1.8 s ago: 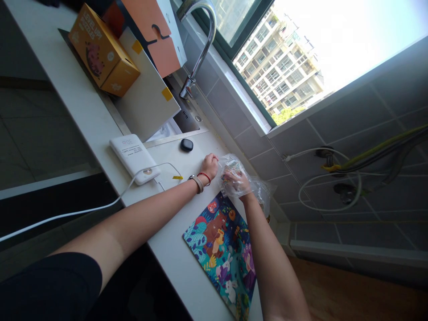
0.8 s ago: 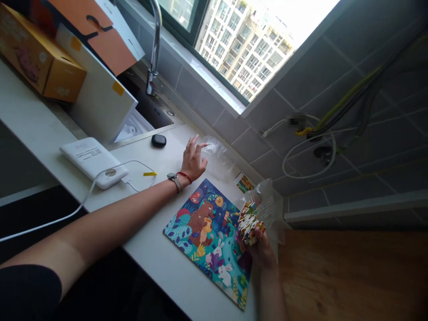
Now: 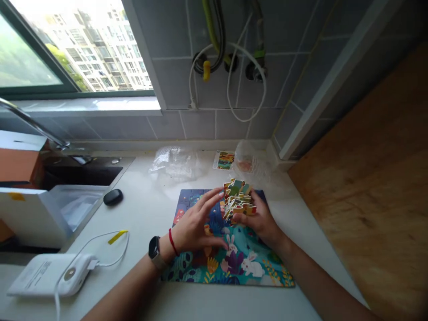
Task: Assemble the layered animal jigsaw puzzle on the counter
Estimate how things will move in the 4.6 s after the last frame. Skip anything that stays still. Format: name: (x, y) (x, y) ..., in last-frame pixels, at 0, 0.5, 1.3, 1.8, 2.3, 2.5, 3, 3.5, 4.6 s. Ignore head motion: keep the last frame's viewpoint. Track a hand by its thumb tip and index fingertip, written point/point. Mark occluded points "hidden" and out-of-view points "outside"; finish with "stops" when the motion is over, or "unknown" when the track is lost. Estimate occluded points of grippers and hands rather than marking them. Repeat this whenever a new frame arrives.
large stack of puzzle pieces: (238, 200) (235, 211) (234, 215) (233, 216) (233, 218) (233, 218) (232, 218) (233, 214) (235, 210)
left hand: (228, 245)/(223, 192) (226, 232)/(221, 194) (221, 226)/(223, 198) (222, 232)/(222, 193) (226, 239)/(224, 194) (227, 240)/(225, 197) (229, 242)/(227, 203) (228, 239)/(222, 193) (225, 224)/(225, 197)
right hand: (233, 216)/(236, 190) (224, 230)/(230, 199) (226, 234)/(226, 201) (227, 239)/(225, 198) (227, 242)/(226, 197) (228, 240)/(226, 197) (229, 238)/(224, 202) (227, 235)/(227, 197) (231, 227)/(232, 192)

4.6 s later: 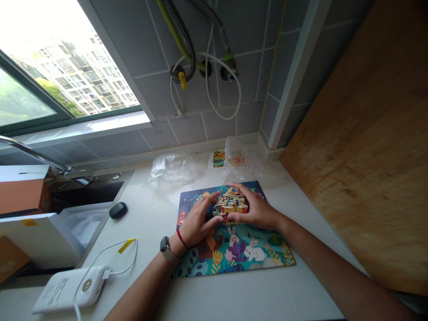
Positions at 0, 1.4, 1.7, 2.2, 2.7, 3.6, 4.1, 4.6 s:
large stack of puzzle pieces: (231, 203) (234, 208) (234, 206) (247, 185) (269, 171) stops
left hand: (223, 218)/(220, 193) (227, 222)/(227, 199) (226, 221)/(221, 193) (224, 217)/(221, 194) unknown
right hand: (228, 219)/(226, 187) (228, 211)/(224, 196) (229, 208)/(225, 195) (246, 177)/(247, 174) (268, 163)/(273, 162) (265, 168)/(272, 166) (266, 168)/(272, 161) (264, 174)/(271, 162)

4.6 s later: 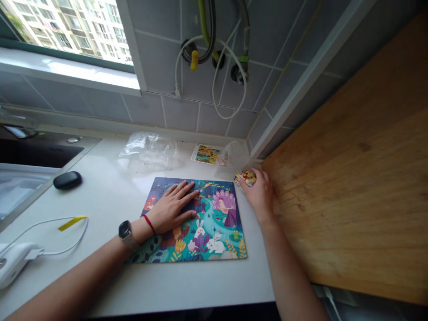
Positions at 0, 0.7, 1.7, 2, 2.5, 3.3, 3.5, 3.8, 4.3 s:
left hand: (195, 213)/(199, 192) (197, 213)/(199, 192) (197, 213)/(200, 192) (197, 213)/(200, 193) (197, 213)/(200, 193) (185, 190)/(190, 183) (183, 195)/(192, 190) (176, 200)/(192, 193) (189, 202)/(193, 194)
right hand: (241, 178)/(249, 169) (244, 179)/(248, 173) (243, 177)/(249, 172) (243, 177)/(250, 172) (243, 178)/(249, 171) (202, 208)/(200, 188) (203, 203)/(204, 194) (185, 223)/(187, 204) (199, 204)/(196, 195)

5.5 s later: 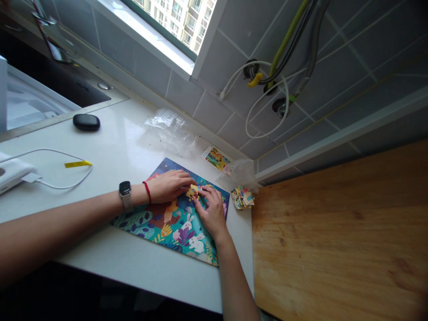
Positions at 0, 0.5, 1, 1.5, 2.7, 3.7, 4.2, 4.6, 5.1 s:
teal and beige puzzle piece: hidden hidden hidden hidden hidden (246, 196) (247, 197) (248, 196) (201, 193)
left hand: (188, 189)/(195, 187) (187, 186)/(195, 185) (186, 189)/(194, 185) (196, 192)/(198, 184) (194, 203)/(200, 205) (192, 193)/(196, 195) (192, 193)/(196, 195) (192, 193)/(196, 194) (198, 198)/(204, 186)
right hand: (196, 199)/(196, 192) (196, 199)/(196, 192) (196, 199)/(196, 192) (200, 200)/(195, 200) (194, 206)/(192, 214) (241, 194)/(250, 191) (241, 197)/(250, 193) (245, 196)/(252, 195) (205, 203)/(208, 197)

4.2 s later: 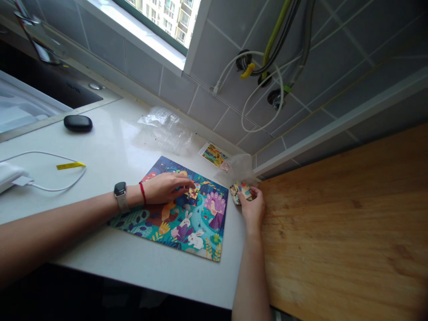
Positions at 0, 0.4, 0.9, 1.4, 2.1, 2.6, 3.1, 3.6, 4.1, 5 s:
teal and beige puzzle piece: (245, 192) (247, 191) (197, 189) (192, 190) (194, 187) (190, 172) (194, 168) (199, 175) (198, 176) (197, 172)
left hand: (189, 190)/(194, 192) (189, 190)/(193, 191) (194, 194)/(201, 182) (195, 188)/(191, 184) (195, 184)/(185, 179) (191, 172)/(179, 168) (193, 176)/(180, 169) (196, 183)/(184, 176) (196, 182)/(184, 176) (196, 178)/(183, 170)
right hand: (240, 192)/(248, 188) (243, 191)/(250, 189) (202, 199)/(205, 193) (192, 203)/(192, 191) (196, 198)/(200, 186) (204, 192)/(203, 197) (203, 193)/(205, 184) (195, 198)/(198, 197) (194, 199)/(196, 198) (197, 196)/(196, 196)

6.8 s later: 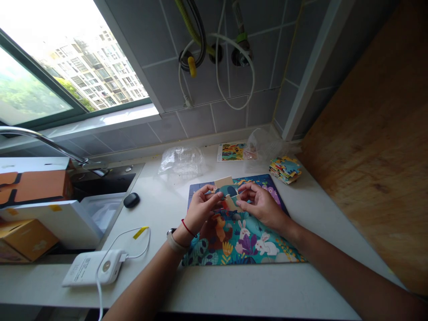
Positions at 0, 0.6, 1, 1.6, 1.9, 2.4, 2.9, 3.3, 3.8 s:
teal and beige puzzle piece: (225, 186) (225, 187) (225, 186) (217, 181) (220, 183) (222, 186) (234, 196) (240, 189) (237, 213)
red and beige puzzle piece: (231, 203) (231, 205) (231, 208) (241, 197) (254, 192) (255, 193) (253, 200) stops
left hand: (225, 193)/(215, 192) (227, 196)/(215, 192) (225, 193)/(214, 192) (219, 187)/(208, 187) (220, 188)/(210, 183) (219, 187)/(212, 188) (227, 197)/(224, 197) (230, 209)/(230, 191) (223, 199)/(226, 195)
right hand: (235, 203)/(239, 192) (233, 206)/(236, 197) (233, 210)/(233, 194) (239, 200)/(237, 185) (251, 189)/(249, 184) (245, 197)/(242, 186) (240, 208)/(233, 188) (242, 201)/(240, 181) (252, 187)/(250, 177)

